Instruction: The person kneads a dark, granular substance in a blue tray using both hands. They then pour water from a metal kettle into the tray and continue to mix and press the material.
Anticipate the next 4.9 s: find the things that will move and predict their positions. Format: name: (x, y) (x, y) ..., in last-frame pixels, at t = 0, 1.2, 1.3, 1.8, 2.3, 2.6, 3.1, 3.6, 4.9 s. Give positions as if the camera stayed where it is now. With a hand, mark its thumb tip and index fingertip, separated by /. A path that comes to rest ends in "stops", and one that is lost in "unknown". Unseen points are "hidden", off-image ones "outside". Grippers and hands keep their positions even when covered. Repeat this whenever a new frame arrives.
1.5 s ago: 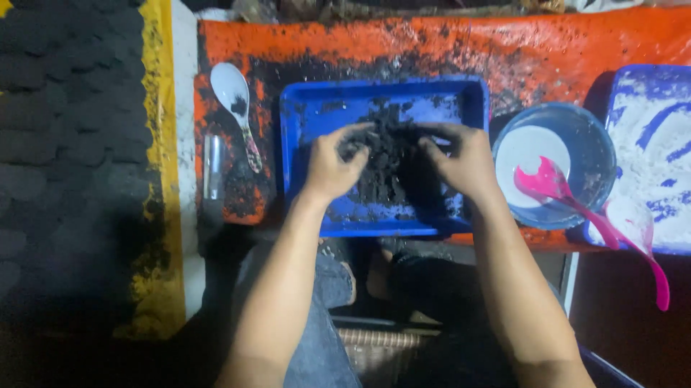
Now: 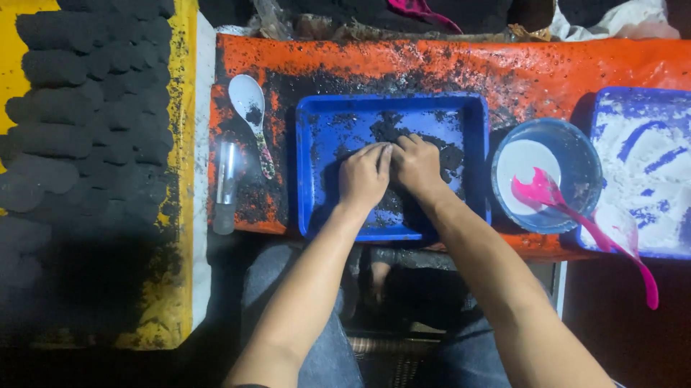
left hand: (388, 149)/(390, 147) (384, 154)/(389, 145) (383, 157)/(390, 143) (388, 151)/(391, 131) (395, 148)/(393, 129) (384, 137)/(391, 120) (385, 134)/(396, 121) (380, 130)/(393, 130) (368, 126)/(380, 123)
right hand: (390, 152)/(395, 157) (399, 142)/(403, 156) (398, 142)/(404, 158) (398, 169)/(398, 136) (397, 182)/(397, 131) (391, 179)/(399, 136) (381, 184)/(390, 159) (380, 174)/(391, 166) (398, 136)/(400, 116)

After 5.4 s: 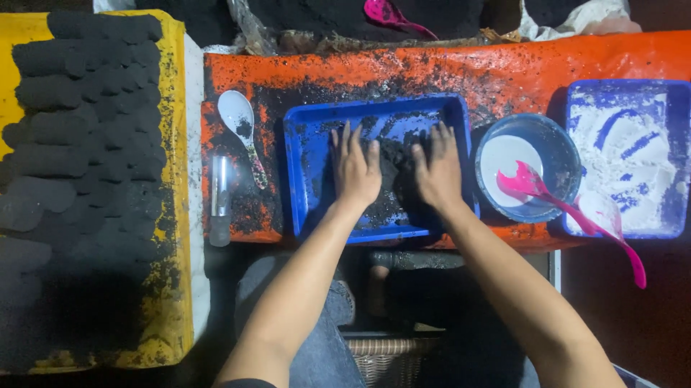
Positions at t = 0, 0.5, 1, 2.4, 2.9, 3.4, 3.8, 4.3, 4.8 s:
left hand: (374, 140)/(360, 127) (365, 133)/(381, 136) (379, 147)/(381, 139) (389, 160)/(359, 132) (377, 155)/(363, 128) (380, 166)/(372, 135) (383, 178)/(372, 139) (375, 166)/(360, 133) (390, 187)/(385, 148)
right hand: (416, 146)/(431, 129) (368, 194)/(374, 139) (378, 164)/(379, 156) (399, 153)/(417, 128) (389, 157)/(410, 129) (390, 163)/(396, 134) (390, 178)/(392, 143) (385, 181)/(387, 149) (386, 191)/(381, 157)

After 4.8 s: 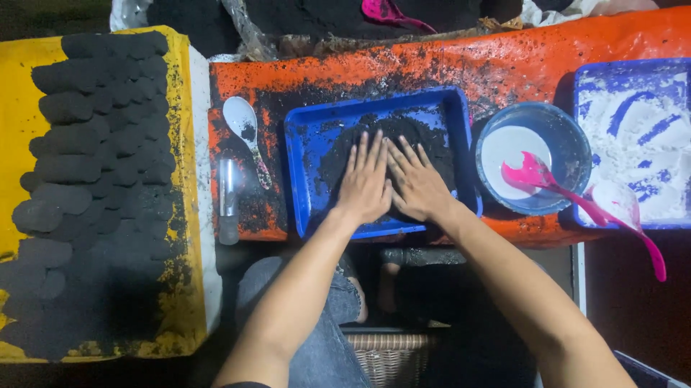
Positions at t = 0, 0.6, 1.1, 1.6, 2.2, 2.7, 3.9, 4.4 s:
left hand: (391, 182)/(385, 143) (410, 182)/(376, 140) (403, 186)/(372, 139) (378, 154)/(361, 126) (382, 163)/(375, 134) (375, 134)/(367, 119) (357, 146)/(340, 165) (346, 155)/(323, 147)
right hand: (388, 186)/(382, 152) (389, 194)/(383, 154) (388, 200)/(377, 158) (390, 163)/(406, 129) (384, 157)/(394, 127) (394, 140)/(382, 139) outside outside

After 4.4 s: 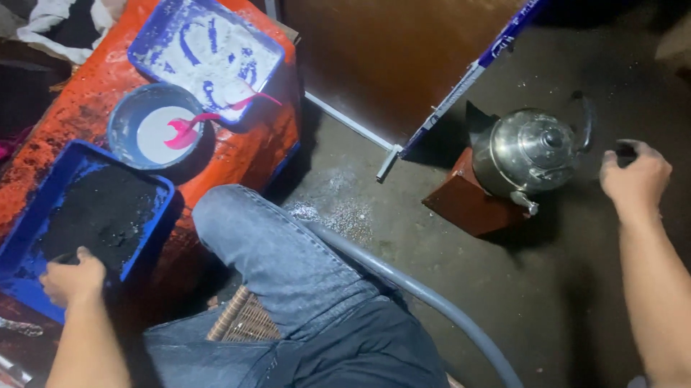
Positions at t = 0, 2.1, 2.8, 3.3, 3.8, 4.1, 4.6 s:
metal kettle: (527, 153) hidden (135, 196) (109, 202) (118, 194) (112, 194) (109, 192)
dark granular mixture: (97, 216) (82, 220) (92, 225) (102, 217) stops
left hand: (80, 249)/(61, 263) (43, 252)/(32, 257) (59, 268)/(42, 255) (89, 254)/(57, 247) (109, 254)/(67, 243) (104, 251)/(63, 240) (34, 236)/(66, 223)

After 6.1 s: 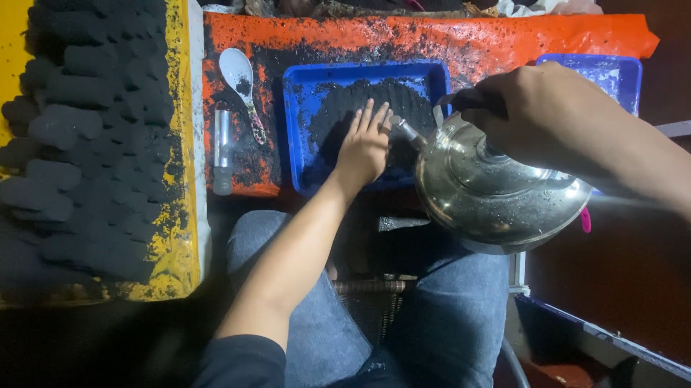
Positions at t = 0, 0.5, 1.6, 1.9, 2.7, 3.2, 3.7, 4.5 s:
metal kettle: (500, 181) (508, 175) (524, 181) (553, 186) (574, 204) (527, 209) (490, 200) (540, 214)
left hand: (388, 141)/(392, 114) (381, 139)/(394, 115) (405, 134)/(407, 107) (435, 129)/(433, 100) (434, 135)/(442, 106) (396, 133)/(398, 102) (368, 131)/(369, 100) (391, 136)/(389, 109)
right hand: (468, 112)/(463, 104) (473, 104)/(480, 103) (495, 105)/(496, 106) (523, 106)/(522, 106) (538, 118)/(565, 136) (482, 128)/(484, 126) (439, 123)/(444, 118) (480, 137)/(504, 142)

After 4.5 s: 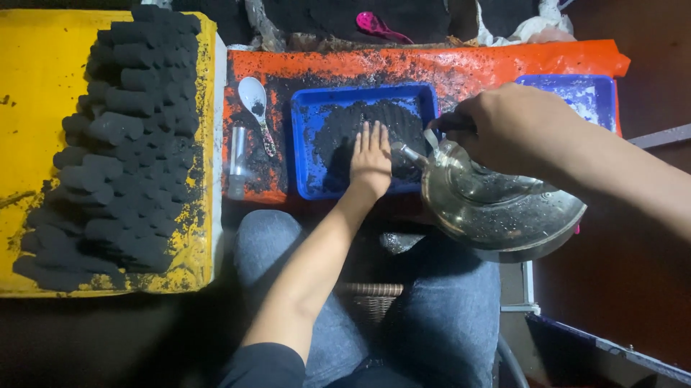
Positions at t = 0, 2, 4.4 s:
left hand: (386, 149)/(384, 126) (372, 154)/(348, 128) (352, 140)/(335, 121)

